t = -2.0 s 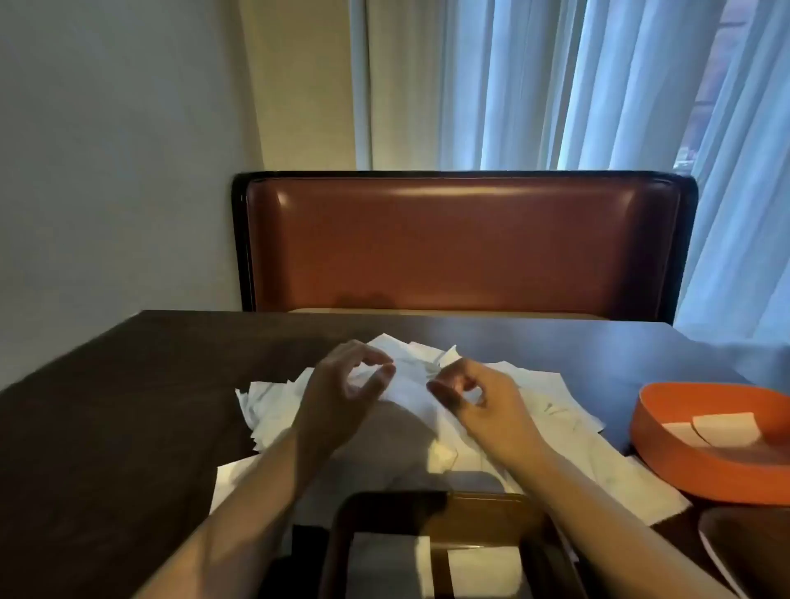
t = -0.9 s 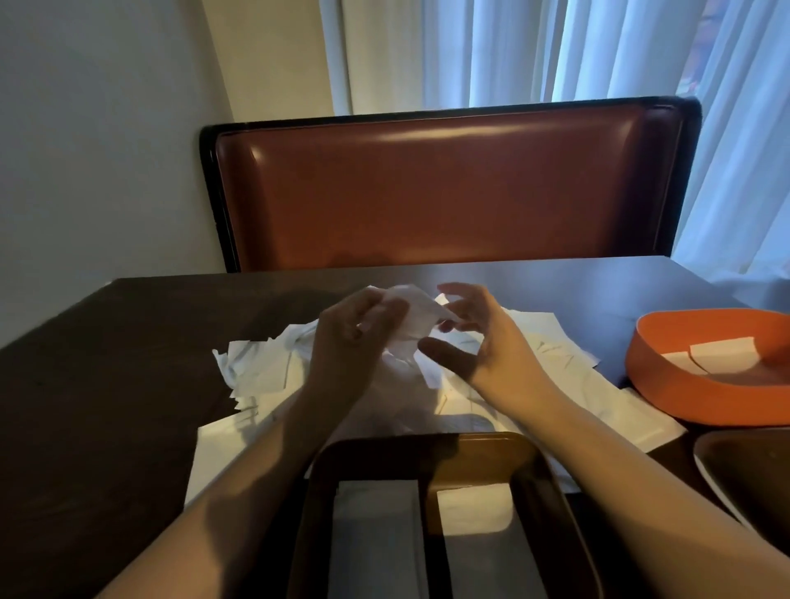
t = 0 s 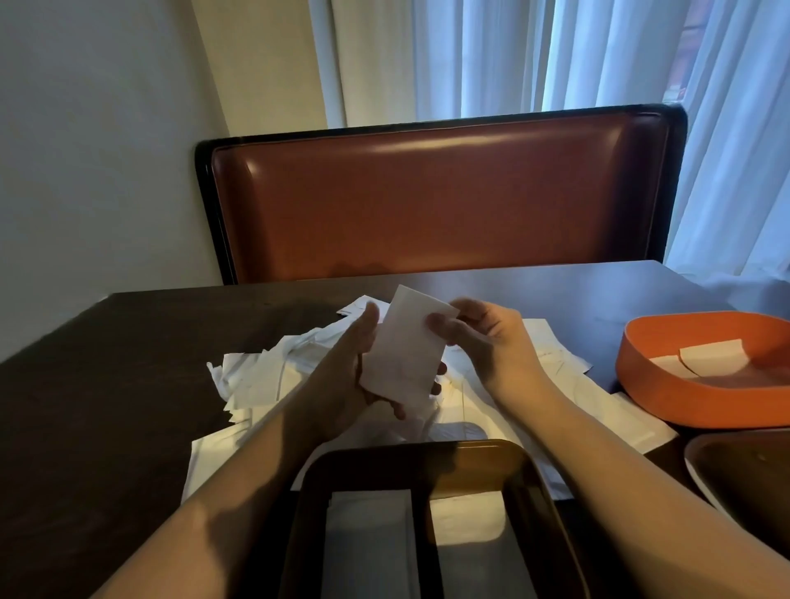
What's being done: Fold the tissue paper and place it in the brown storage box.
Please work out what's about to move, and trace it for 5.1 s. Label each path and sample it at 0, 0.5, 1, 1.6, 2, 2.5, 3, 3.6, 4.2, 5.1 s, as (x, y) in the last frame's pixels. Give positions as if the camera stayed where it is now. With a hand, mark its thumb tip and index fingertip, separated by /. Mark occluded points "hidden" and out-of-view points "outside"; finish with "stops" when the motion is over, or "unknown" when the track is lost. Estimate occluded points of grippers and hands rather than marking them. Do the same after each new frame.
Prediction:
stack of folded white tissues: (406, 346) (405, 350) (350, 334) (350, 329) (362, 340) (400, 370) (391, 364) (397, 363) (396, 355) (394, 373)
folded white tissue: hidden hidden (425, 363) (445, 323) (410, 364) hidden hidden hidden hidden hidden
left hand: (379, 309)/(427, 332) (410, 340)/(437, 345) (344, 314)/(376, 304) (343, 313)/(371, 292) (358, 320)/(397, 321) (385, 330)/(408, 341) (367, 322)/(420, 347) (366, 323)/(409, 346) (358, 316)/(422, 338) (395, 338)/(425, 347)
right hand: (433, 313)/(430, 313) (434, 313)/(423, 305) (424, 382)/(430, 346) (456, 317)/(445, 317) (428, 326)/(412, 319) (413, 325)/(408, 327) (428, 315)/(418, 319) (433, 313)/(424, 329) (421, 313)/(413, 319) (397, 339)/(398, 327)

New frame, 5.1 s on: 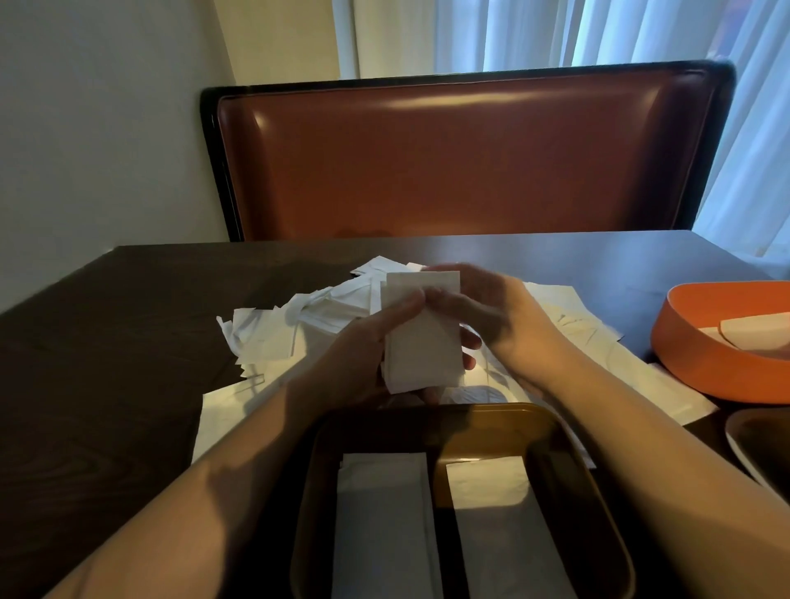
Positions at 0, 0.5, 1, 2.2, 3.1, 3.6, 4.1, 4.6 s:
stack of folded white tissues: (422, 331) (385, 284) (362, 282) (389, 309) (385, 311) (407, 321) (367, 283) (357, 285)
folded white tissue: hidden hidden (451, 315) (434, 315) (431, 322) hidden hidden hidden
left hand: (426, 292)/(456, 304) (380, 269)/(407, 267) (350, 259)/(381, 264) (361, 255)/(431, 279) (381, 263)/(427, 288) (415, 306)/(441, 314) (369, 269)/(394, 263) (357, 267)/(378, 265)
right hand: (428, 294)/(426, 283) (514, 248)/(496, 259) (434, 290)/(428, 277) (441, 268)/(431, 273) (440, 270)/(432, 268) (424, 275)/(428, 240) (520, 261)/(504, 260) (450, 308)/(466, 291)

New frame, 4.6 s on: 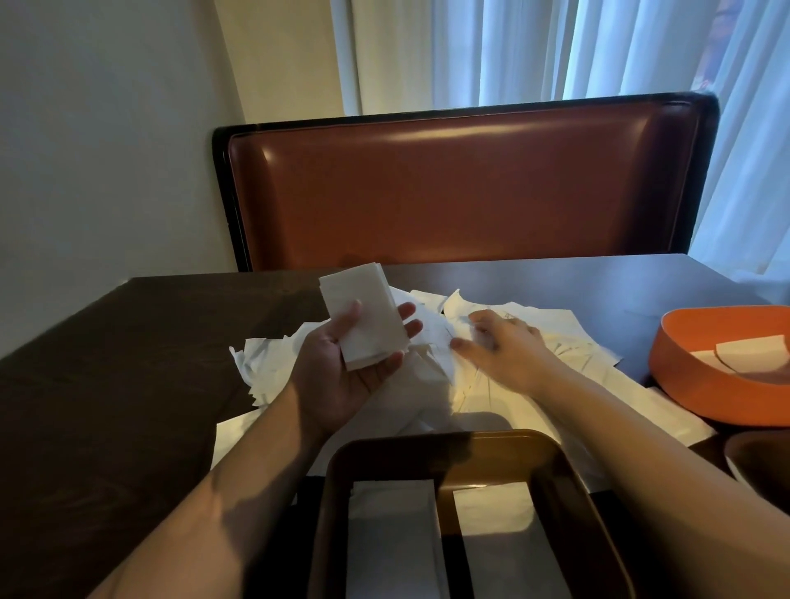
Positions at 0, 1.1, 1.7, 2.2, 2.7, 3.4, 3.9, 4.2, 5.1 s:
stack of folded white tissues: (364, 316) (364, 313) (366, 313) (366, 315) (363, 314) (394, 339) (381, 317) (372, 316) (382, 319)
bunch of white tissues: (472, 324) (474, 337) (474, 339) (473, 286) (472, 265) (457, 314) (487, 282) (475, 281) hidden
left hand: (364, 300)/(384, 297) (364, 298)/(387, 292) (366, 299)/(391, 292) (368, 299)/(385, 295) (366, 297)/(380, 290) (422, 334)/(424, 329) (385, 311)/(399, 303) (378, 304)/(388, 295) (377, 305)/(384, 302)
right hand: (452, 335)/(467, 318) (482, 323)/(473, 309) (468, 334)/(473, 330) (504, 263)/(501, 264) (510, 248)/(490, 241) (445, 295)/(434, 280) (503, 256)/(498, 253) (488, 256)/(478, 258) (436, 330)/(427, 316)

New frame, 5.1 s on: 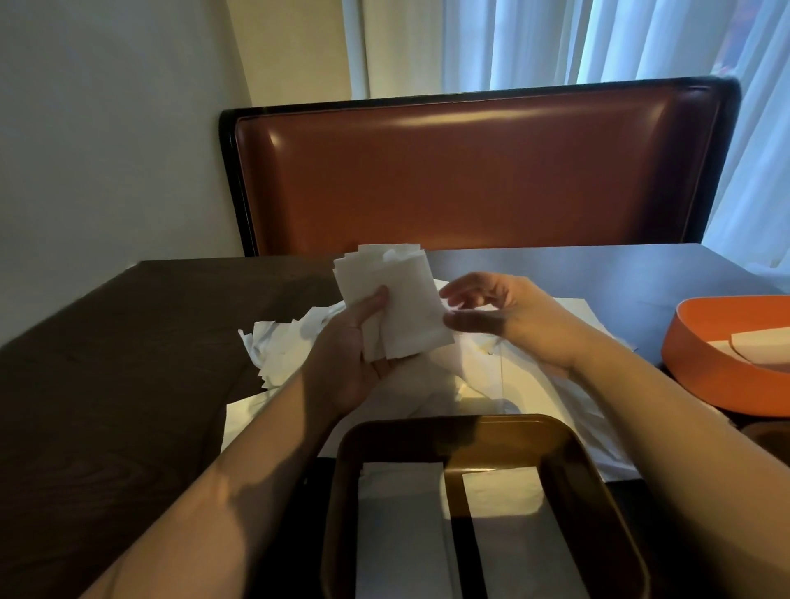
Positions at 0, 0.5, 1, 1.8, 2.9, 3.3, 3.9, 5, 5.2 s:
stack of folded white tissues: (393, 303) (383, 299) (389, 297) (377, 300) (378, 302) (392, 300) (412, 311) (424, 321) (424, 322)
large loose white tissue: (479, 358) (482, 341) (465, 333) (470, 291) hidden hidden hidden hidden hidden
folded white tissue: hidden hidden hidden hidden (472, 338) (487, 313) (449, 312) hidden hidden
left hand: (388, 289)/(394, 285) (376, 285)/(390, 284) (383, 288)/(393, 284) (390, 295)/(384, 288) (387, 297)/(393, 293) (392, 289)/(403, 287) (396, 287)/(426, 299) (384, 276)/(454, 307) (406, 277)/(457, 313)
right hand: (449, 314)/(438, 300) (453, 293)/(449, 297) (443, 312)/(423, 299) (478, 250)/(461, 256) (469, 308)/(463, 302) (492, 261)/(472, 265) (462, 270)/(457, 265) (450, 280)/(444, 275) (448, 272)/(446, 271)

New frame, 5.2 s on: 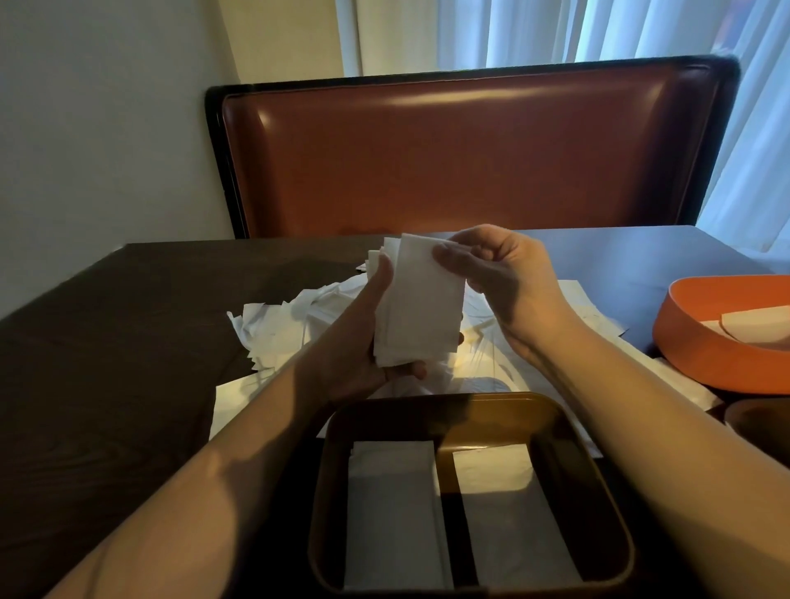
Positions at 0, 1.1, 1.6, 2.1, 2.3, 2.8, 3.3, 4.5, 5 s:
stack of folded white tissues: (416, 301) (385, 290) (405, 293) (412, 286) (413, 288) (427, 287) (351, 267) (377, 281) (407, 309)
folded white tissue: hidden hidden hidden hidden hidden hidden (449, 309) (468, 291) (410, 313)
left hand: (396, 254)/(449, 293) (357, 284)/(355, 249) (377, 275)/(367, 248) (378, 289)/(378, 259) (380, 285)/(377, 264) (368, 249)/(450, 301) (364, 260)/(379, 255) (373, 256)/(407, 271) (379, 256)/(453, 304)
right hand: (440, 251)/(438, 250) (405, 302)/(413, 274) (423, 295)/(422, 268) (411, 305)/(418, 281) (417, 289)/(420, 272) (446, 254)/(429, 250) (469, 284)/(471, 284) (467, 246)/(451, 246) (435, 264)/(425, 263)

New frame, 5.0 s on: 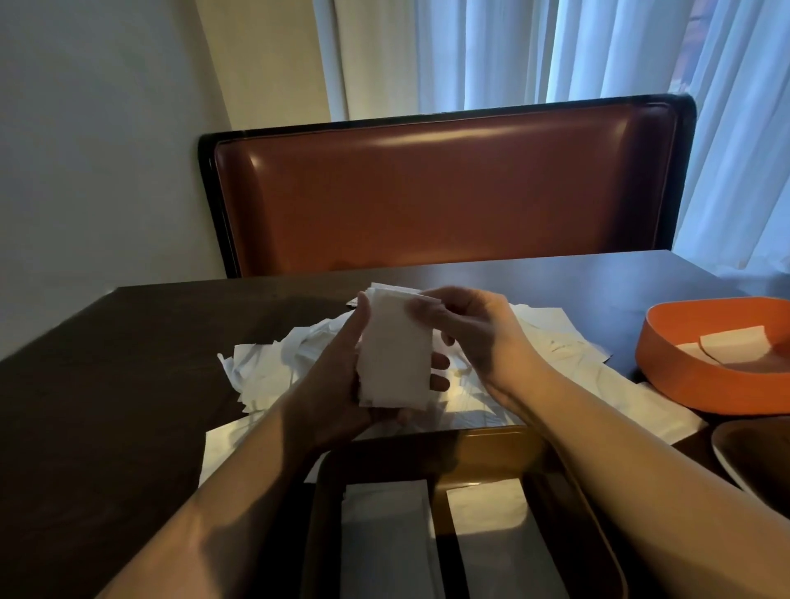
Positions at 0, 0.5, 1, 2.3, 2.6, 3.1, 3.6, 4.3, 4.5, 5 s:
stack of folded white tissues: (395, 346) (357, 325) (352, 325) (385, 339) (393, 343) (391, 347) (345, 323) stops
folded white tissue: hidden (438, 349) (448, 350) (390, 356) hidden hidden hidden hidden hidden hidden
creased white tissue: hidden hidden hidden hidden hidden hidden (423, 354) (423, 334) (440, 310) (457, 320)
left hand: (366, 296)/(439, 340) (350, 294)/(382, 301) (348, 291)/(381, 298) (361, 295)/(430, 318) (393, 325)/(424, 335) (398, 330)/(424, 336) (353, 298)/(383, 298) stops
right hand: (420, 301)/(411, 300) (428, 355)/(432, 331) (434, 368)/(437, 335) (406, 310)/(404, 306) (414, 302)/(417, 258) (417, 287)/(419, 269) (427, 352)/(419, 326) (435, 318)/(430, 310) (458, 278)/(451, 281) (476, 289)/(472, 308)

